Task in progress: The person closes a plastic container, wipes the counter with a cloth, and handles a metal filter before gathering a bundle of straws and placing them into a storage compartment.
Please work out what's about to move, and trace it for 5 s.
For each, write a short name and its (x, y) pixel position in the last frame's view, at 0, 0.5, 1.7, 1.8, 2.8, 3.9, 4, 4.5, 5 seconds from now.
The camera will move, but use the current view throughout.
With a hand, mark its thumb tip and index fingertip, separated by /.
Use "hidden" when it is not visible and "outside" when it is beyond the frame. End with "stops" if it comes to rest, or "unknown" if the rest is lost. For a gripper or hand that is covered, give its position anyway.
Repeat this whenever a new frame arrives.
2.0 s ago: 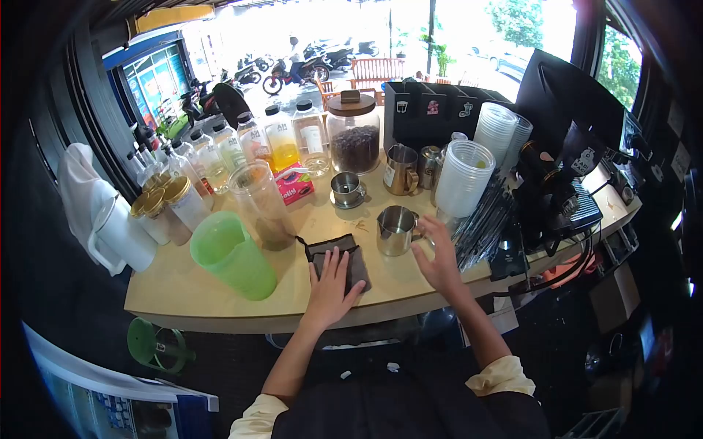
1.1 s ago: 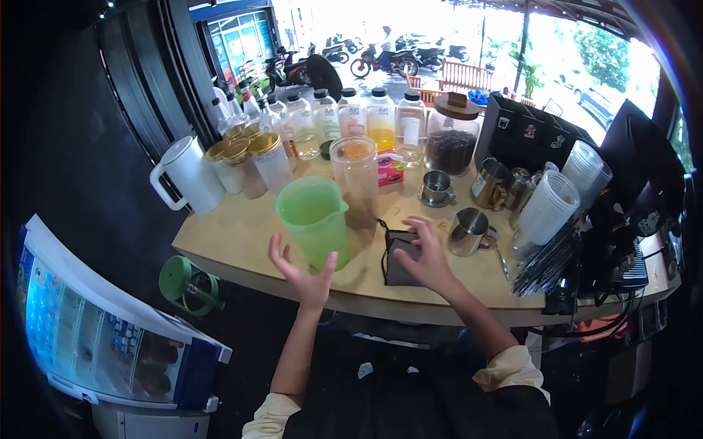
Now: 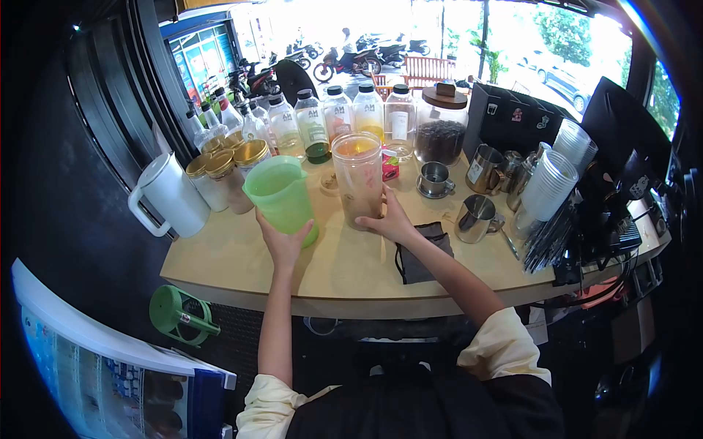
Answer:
tall clear plastic container: (360, 184) (323, 205) (336, 221) (342, 225) (349, 232) stops
round translucent plastic lid: (356, 147) (315, 172) (383, 151) (373, 161) (339, 195) (341, 190) stops
left hand: (310, 219)/(264, 197) (304, 234)/(254, 221) (356, 244)/(313, 211) (361, 246)/(319, 212) (367, 251)/(334, 208) stops
right hand: (359, 217)/(380, 179) (322, 239)/(338, 200) (398, 124)/(384, 132) (390, 125)/(376, 135) (341, 226)/(316, 178) (342, 221)/(333, 179) (328, 205)/(357, 164) (325, 221)/(333, 167) (342, 215)/(332, 165)

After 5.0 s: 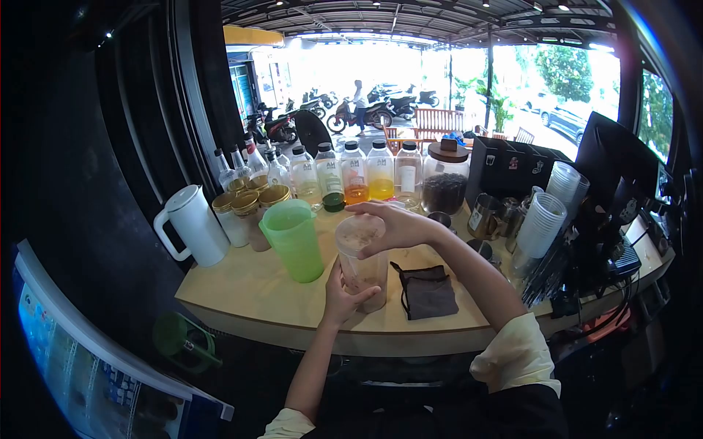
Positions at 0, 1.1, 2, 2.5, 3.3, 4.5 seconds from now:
tall clear plastic container: (364, 267) (363, 266) (365, 267) (358, 227) (358, 220) (358, 220)
round translucent plastic lid: (360, 233) (361, 234) (363, 234) (351, 198) (350, 190) (350, 190)
steel milk jug: (482, 252) (482, 252) (482, 252) (482, 252) (484, 255) (427, 251)
left hand: (379, 288)/(350, 250) (379, 287)/(349, 252) (385, 285)/(347, 253) (371, 243)/(338, 217) (480, 272)/(465, 251) (432, 268)/(412, 250)
right hand: (358, 250)/(350, 211) (367, 261)/(365, 198) (353, 254)/(381, 198) (402, 257)/(416, 214) (498, 257)/(494, 256) (463, 207)/(460, 214)

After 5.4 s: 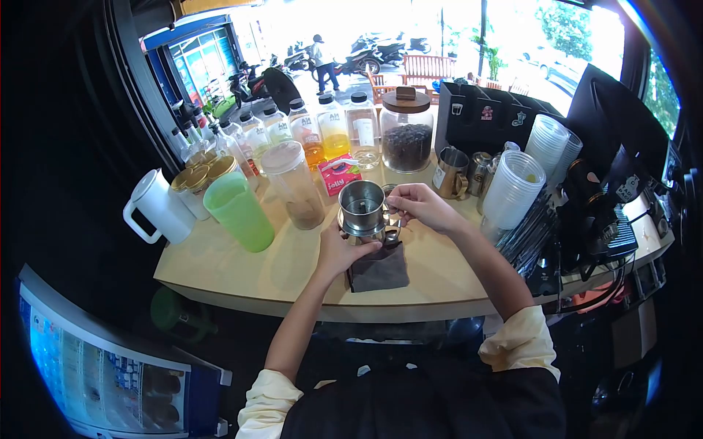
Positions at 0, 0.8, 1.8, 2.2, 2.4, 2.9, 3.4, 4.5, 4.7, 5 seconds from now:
steel milk jug: (366, 233) (308, 253) (311, 258) stops
metal coffee filter cup: (361, 206) (302, 234) stops
small round metal filter lid: (391, 192) (392, 194) (414, 316) (426, 376) (423, 359) (417, 352) (412, 345) (363, 321) (334, 282) (288, 228)
left hand: (378, 243)/(358, 215) (324, 262)/(303, 239) (322, 330)/(294, 309) (361, 379)/(346, 362) (365, 380)/(353, 364) (354, 391)/(347, 378) (370, 383)/(363, 370) (337, 310)/(349, 309) (312, 279)/(324, 278) (266, 247)/(279, 244)
right hand: (388, 195)/(388, 205) (389, 209)/(399, 172) (417, 332)/(432, 280) (424, 387)/(437, 356) (420, 367)/(434, 348) (408, 311)/(409, 300) (406, 351)/(422, 338) (368, 338)/(391, 272) (338, 300)/(356, 240) (297, 244)/(303, 192)

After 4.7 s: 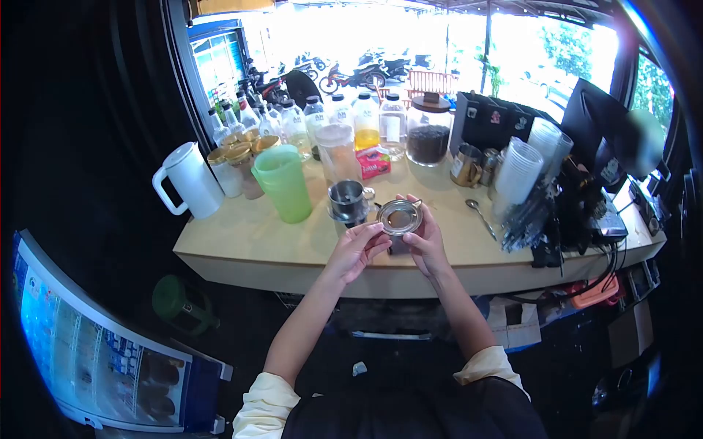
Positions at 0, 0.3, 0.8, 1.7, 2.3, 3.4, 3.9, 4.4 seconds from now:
steel milk jug: (351, 221) (351, 221) (351, 221) (349, 223) (339, 210) stops
metal coffee filter cup: (347, 200) (347, 200) (347, 200) (347, 204) (333, 189) stops
small round metal filter lid: (400, 217) (363, 174) (337, 178) (345, 191) (332, 178) stops
gray cloth with black trim: (399, 244) (399, 244) (399, 244) (399, 244) (399, 244) (433, 205) (429, 193) (440, 221)
left hand: (374, 222)/(383, 223) (330, 198)/(339, 198) (345, 210)/(321, 185) (361, 229)/(334, 201) (340, 221)/(315, 202) (415, 172)/(403, 146) (373, 235)/(370, 210) (405, 235)/(406, 216)
right hand: (400, 235)/(410, 192) (366, 190)/(369, 153) (342, 195)/(332, 165) (389, 198)/(390, 188) (427, 230)/(436, 219) (453, 196)/(459, 190) (405, 188)/(415, 175) (430, 225)/(427, 209)

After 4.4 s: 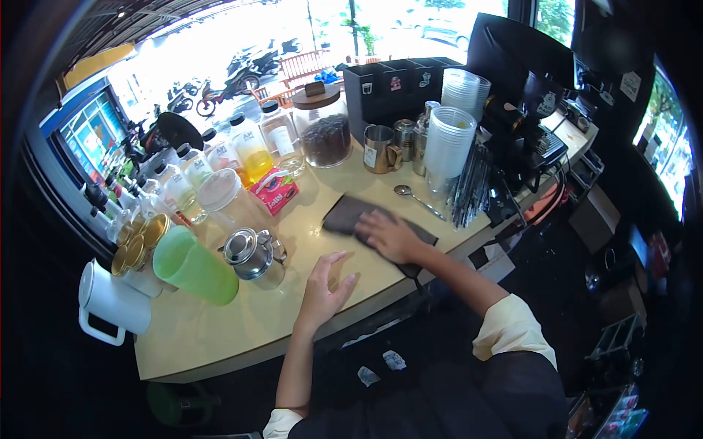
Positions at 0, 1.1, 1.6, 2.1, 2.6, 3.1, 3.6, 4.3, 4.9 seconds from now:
gray cloth with black trim: (379, 232) (376, 239) (376, 239) (348, 226) (358, 236) stops
long metal spoon: (418, 201) (326, 234) (301, 253) stops
stack of clear plastic cups: (447, 149) (447, 149) (447, 149) (447, 149) (447, 149) (445, 147) (397, 143) (360, 160) (360, 160)
left hand: (352, 275)/(343, 252) (339, 268)/(322, 247) (328, 270)/(316, 252) (368, 257)/(358, 237) (472, 213)/(467, 197) (464, 177)/(431, 159) (427, 164)/(388, 151) (385, 189)/(342, 183) (479, 210)/(453, 184)
right hand: (370, 238)/(358, 222) (329, 237)/(326, 227) (323, 248)/(321, 237) (356, 256)/(348, 230) (509, 192)/(511, 189) (504, 188)/(509, 184) (491, 197)/(490, 176) (452, 224)/(443, 203) (500, 206)/(498, 187)

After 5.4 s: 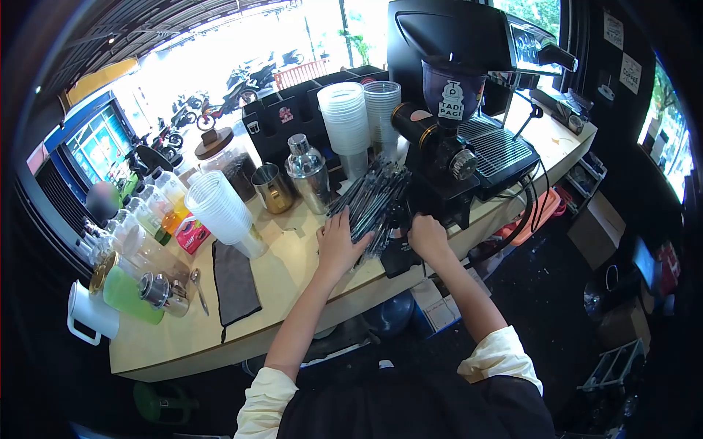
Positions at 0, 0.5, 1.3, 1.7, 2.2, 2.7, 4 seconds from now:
bundle of wrapped black straws: (371, 204) (368, 205) (356, 209) (358, 206) (359, 207) (360, 210) (350, 209)
left hand: (371, 232)/(345, 205) (363, 222)/(342, 201) (345, 221)/(335, 205) (340, 215)/(332, 193) (338, 217)/(330, 197) (342, 225)/(335, 202) (320, 234)/(312, 213)
right hand: (412, 228)/(419, 224) (410, 226)/(419, 226) (403, 226)/(416, 225) (419, 225)/(423, 226) (424, 222)/(430, 220) (395, 224)/(397, 223) (374, 204)/(372, 214)

